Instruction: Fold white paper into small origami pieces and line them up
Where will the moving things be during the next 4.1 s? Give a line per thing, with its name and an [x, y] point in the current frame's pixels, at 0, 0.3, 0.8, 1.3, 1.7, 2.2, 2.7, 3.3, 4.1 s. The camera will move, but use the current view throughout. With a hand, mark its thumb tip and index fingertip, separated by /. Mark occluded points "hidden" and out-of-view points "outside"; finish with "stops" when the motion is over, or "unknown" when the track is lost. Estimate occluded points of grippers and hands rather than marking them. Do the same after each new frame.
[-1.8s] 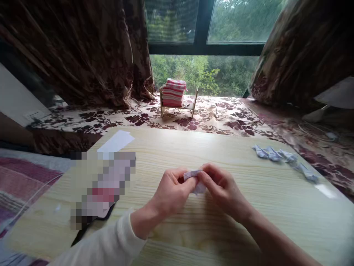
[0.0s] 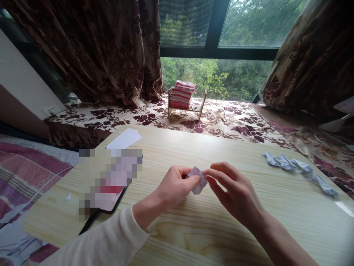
left hand: [206, 176]/[202, 187] [206, 180]/[203, 189] [205, 176]/[204, 189] [206, 184]/[198, 191] [207, 182]/[201, 192] [204, 181]/[196, 189] [204, 181]/[201, 189] [202, 173]/[198, 187] [203, 167]/[199, 182]
right hand: [212, 178]/[202, 173] [212, 180]/[202, 176] [212, 181]/[202, 178] [212, 179]/[203, 174] [210, 179]/[206, 178] [210, 180]/[204, 182] [212, 181]/[204, 182] [215, 172]/[208, 171] [214, 171]/[209, 174]

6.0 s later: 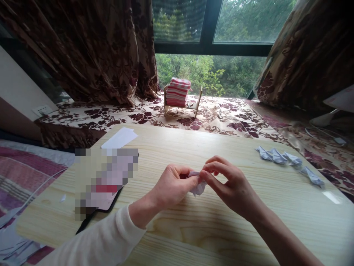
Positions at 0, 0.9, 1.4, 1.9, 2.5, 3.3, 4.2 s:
folded white origami paper: [197, 183] [192, 174] [194, 175] [195, 176] [196, 175] [196, 178] [200, 170]
left hand: [207, 176]/[205, 186] [198, 167]/[198, 174] [200, 169]/[201, 176] [201, 170]/[202, 177] [204, 170]/[205, 176] [206, 175]/[205, 183] [201, 170]/[201, 179]
right hand: [202, 171]/[202, 178] [202, 173]/[199, 173] [202, 171]/[202, 174] [203, 170]/[204, 175] [203, 169]/[204, 174] [201, 169]/[203, 178] [208, 160]/[212, 175]

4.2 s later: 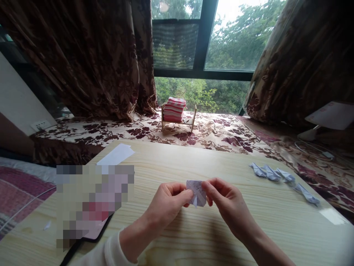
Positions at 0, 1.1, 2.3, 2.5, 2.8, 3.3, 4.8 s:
folded white origami paper: [196, 193] [185, 191] [184, 190] [185, 191] [186, 192] [186, 190] [190, 196]
left hand: [196, 193]/[197, 204] [191, 189]/[189, 199] [195, 193]/[191, 203] [195, 196]/[189, 204] [196, 198]/[193, 205] [193, 189]/[192, 203] [194, 194]/[197, 205]
right hand: [203, 183]/[208, 198] [200, 197]/[189, 190] [200, 200]/[192, 194] [202, 199]/[192, 193] [201, 198]/[193, 195] [202, 199]/[192, 198] [198, 197]/[199, 203]

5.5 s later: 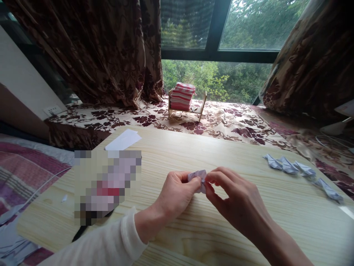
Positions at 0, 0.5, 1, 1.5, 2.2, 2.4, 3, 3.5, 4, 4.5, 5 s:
left hand: [204, 178]/[205, 189] [206, 178]/[207, 191] [207, 178]/[205, 188] [206, 178]/[201, 187] [203, 179]/[200, 190] [202, 176]/[201, 184] [202, 175]/[203, 187] [203, 179]/[203, 190] [207, 181]/[204, 193] [205, 179]/[207, 190] [203, 174]/[204, 179]
right hand: [208, 182]/[207, 185] [208, 181]/[208, 187] [209, 179]/[205, 180] [207, 182]/[203, 185] [208, 184]/[205, 185] [212, 181]/[207, 182] [209, 183]/[204, 183] [208, 182]/[204, 182] [208, 180]/[208, 185] [207, 179]/[208, 184] [217, 173]/[212, 174]

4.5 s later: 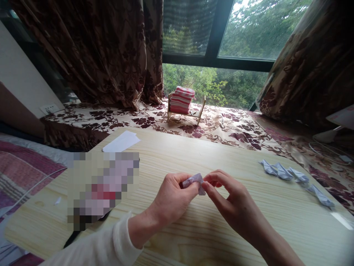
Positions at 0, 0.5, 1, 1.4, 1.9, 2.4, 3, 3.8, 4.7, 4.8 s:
left hand: [203, 184]/[204, 195] [201, 178]/[202, 183] [203, 176]/[201, 187] [201, 182]/[201, 193] [200, 186]/[200, 194] [199, 189]/[200, 195] [199, 182]/[198, 190] [202, 181]/[201, 187] [204, 176]/[206, 185] [206, 180]/[207, 186]
right hand: [205, 184]/[205, 189] [215, 178]/[210, 179] [203, 188]/[205, 194] [204, 188]/[204, 193] [204, 190]/[202, 194] [205, 192]/[202, 198] [208, 186]/[198, 183] [204, 180]/[203, 190] [207, 176]/[206, 189] [207, 177]/[205, 189]

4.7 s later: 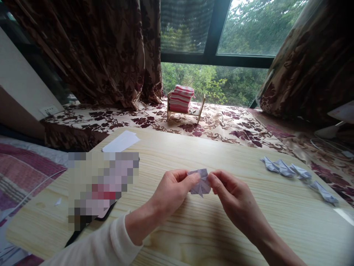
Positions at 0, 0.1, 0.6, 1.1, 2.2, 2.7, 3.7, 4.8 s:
folded white origami paper: [200, 183] [199, 183] [205, 192] [204, 199] [203, 184] [205, 181] [201, 182] [201, 196]
left hand: [204, 174]/[207, 183] [207, 178]/[208, 184] [208, 194]/[214, 201] [209, 189]/[207, 206] [205, 177]/[205, 191] [203, 184]/[202, 195] [200, 176]/[199, 185] [209, 188]/[206, 201]
right hand: [208, 175]/[207, 188] [208, 176]/[206, 188] [205, 179]/[205, 190] [202, 182]/[204, 194] [209, 177]/[208, 188] [211, 175]/[212, 188] [199, 183]/[193, 188] [204, 182]/[205, 193]

